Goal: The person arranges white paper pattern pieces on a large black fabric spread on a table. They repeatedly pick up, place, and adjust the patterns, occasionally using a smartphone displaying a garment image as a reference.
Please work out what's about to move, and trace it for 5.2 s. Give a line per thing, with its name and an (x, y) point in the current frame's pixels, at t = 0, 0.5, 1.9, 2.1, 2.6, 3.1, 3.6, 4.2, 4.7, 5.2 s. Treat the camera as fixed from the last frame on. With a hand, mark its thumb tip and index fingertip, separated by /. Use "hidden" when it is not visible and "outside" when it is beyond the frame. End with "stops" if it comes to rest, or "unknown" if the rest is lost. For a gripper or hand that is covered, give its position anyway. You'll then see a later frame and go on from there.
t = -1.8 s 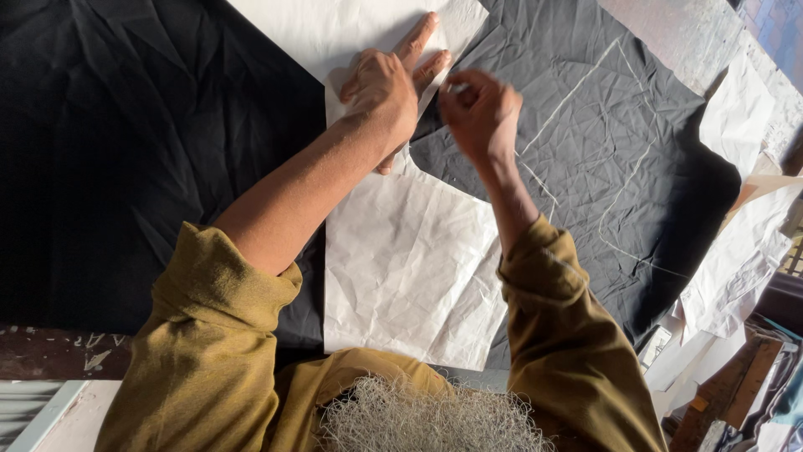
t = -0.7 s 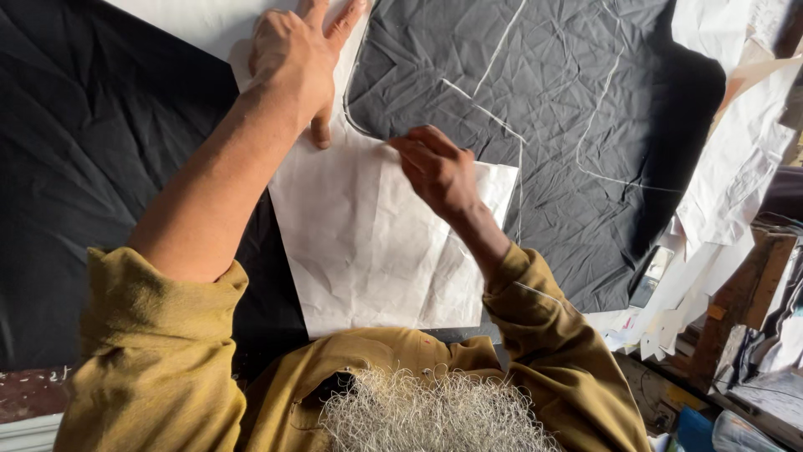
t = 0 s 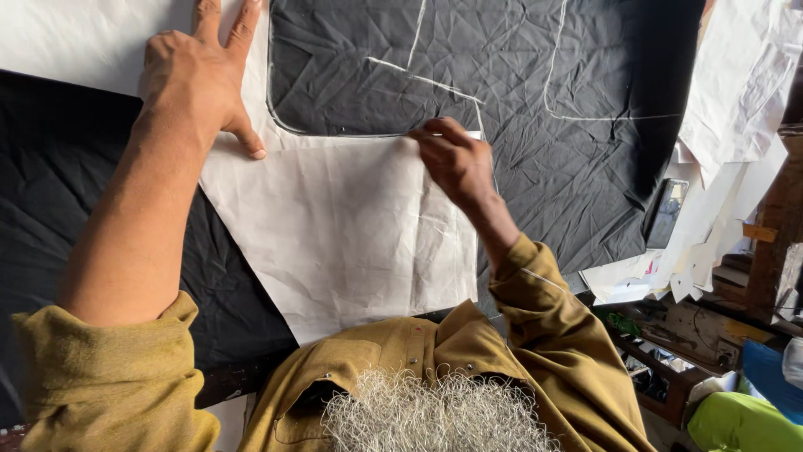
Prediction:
small white tailor's chalk: (409, 138) (438, 181) (393, 189) (394, 186) (375, 124) (351, 44) hidden hidden outside outside
left hand: (254, 162)/outside (244, 166)/(229, 7) (305, 274)/(285, 222) (266, 203)/(249, 166) outside outside outside (223, 5)/outside outside outside
right hand: (421, 142)/(410, 132) (440, 186)/(444, 177) (395, 191)/(399, 184) (395, 187)/(399, 182) (411, 190)/(413, 183) (355, 56)/(357, 51) (378, 65)/(377, 51) (478, 178)/(480, 171) outside outside

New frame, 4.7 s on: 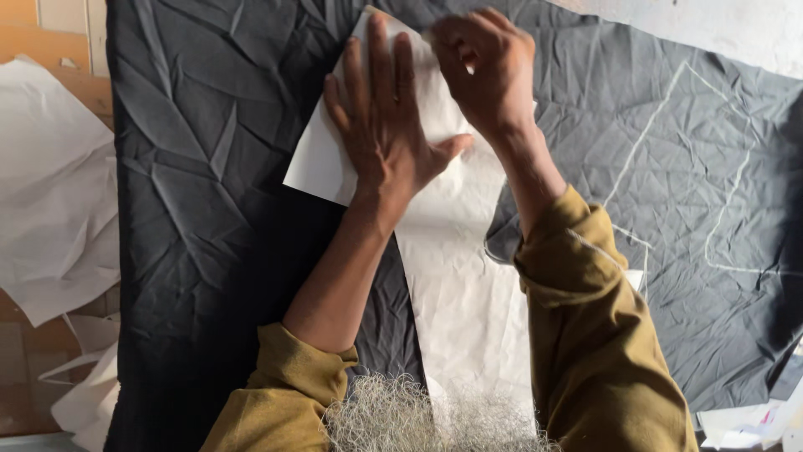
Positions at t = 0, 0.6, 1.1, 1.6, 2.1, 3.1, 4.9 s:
small white tailor's chalk: (429, 36) (461, 51) (486, 62) (505, 81) (524, 99) (396, 128) hidden
left hand: (467, 139)/(397, 40) (466, 139)/(390, 36) (469, 141)/(398, 44) (462, 147)/(405, 67) (467, 155)/(402, 66) (448, 133)/(382, 51) (431, 144)/(351, 59)
right hand: (443, 39)/(440, 33) (427, 13)/(421, 9) (496, 65)/(493, 56) unknown

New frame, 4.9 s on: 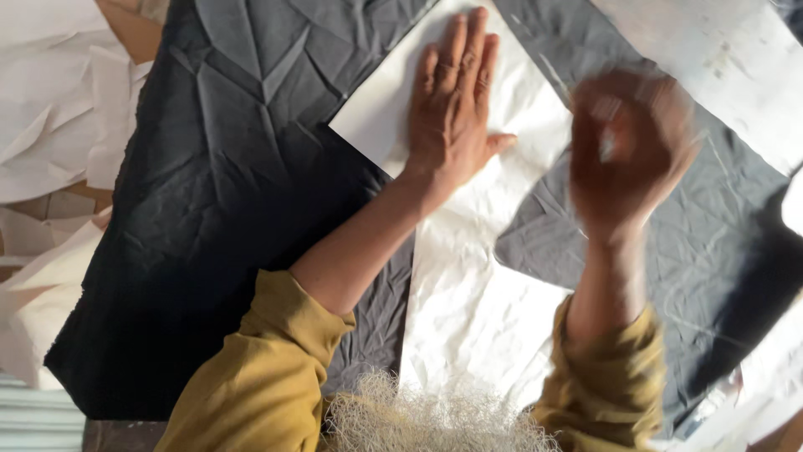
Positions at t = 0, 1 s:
left hand: (513, 140)/(486, 34) (419, 67)/(430, 68)
right hand: (588, 117)/(585, 113) (425, 215)/(429, 206)

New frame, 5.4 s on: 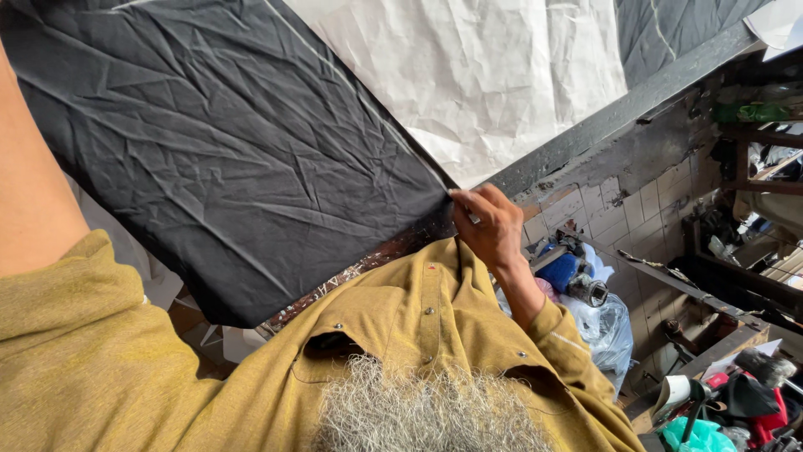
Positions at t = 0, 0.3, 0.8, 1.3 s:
small white tailor's chalk: (452, 192) (475, 229) (535, 230) hidden
right hand: (454, 201)/(452, 194) (481, 237)/(481, 228) (545, 221)/(543, 217) (609, 120)/(627, 103)

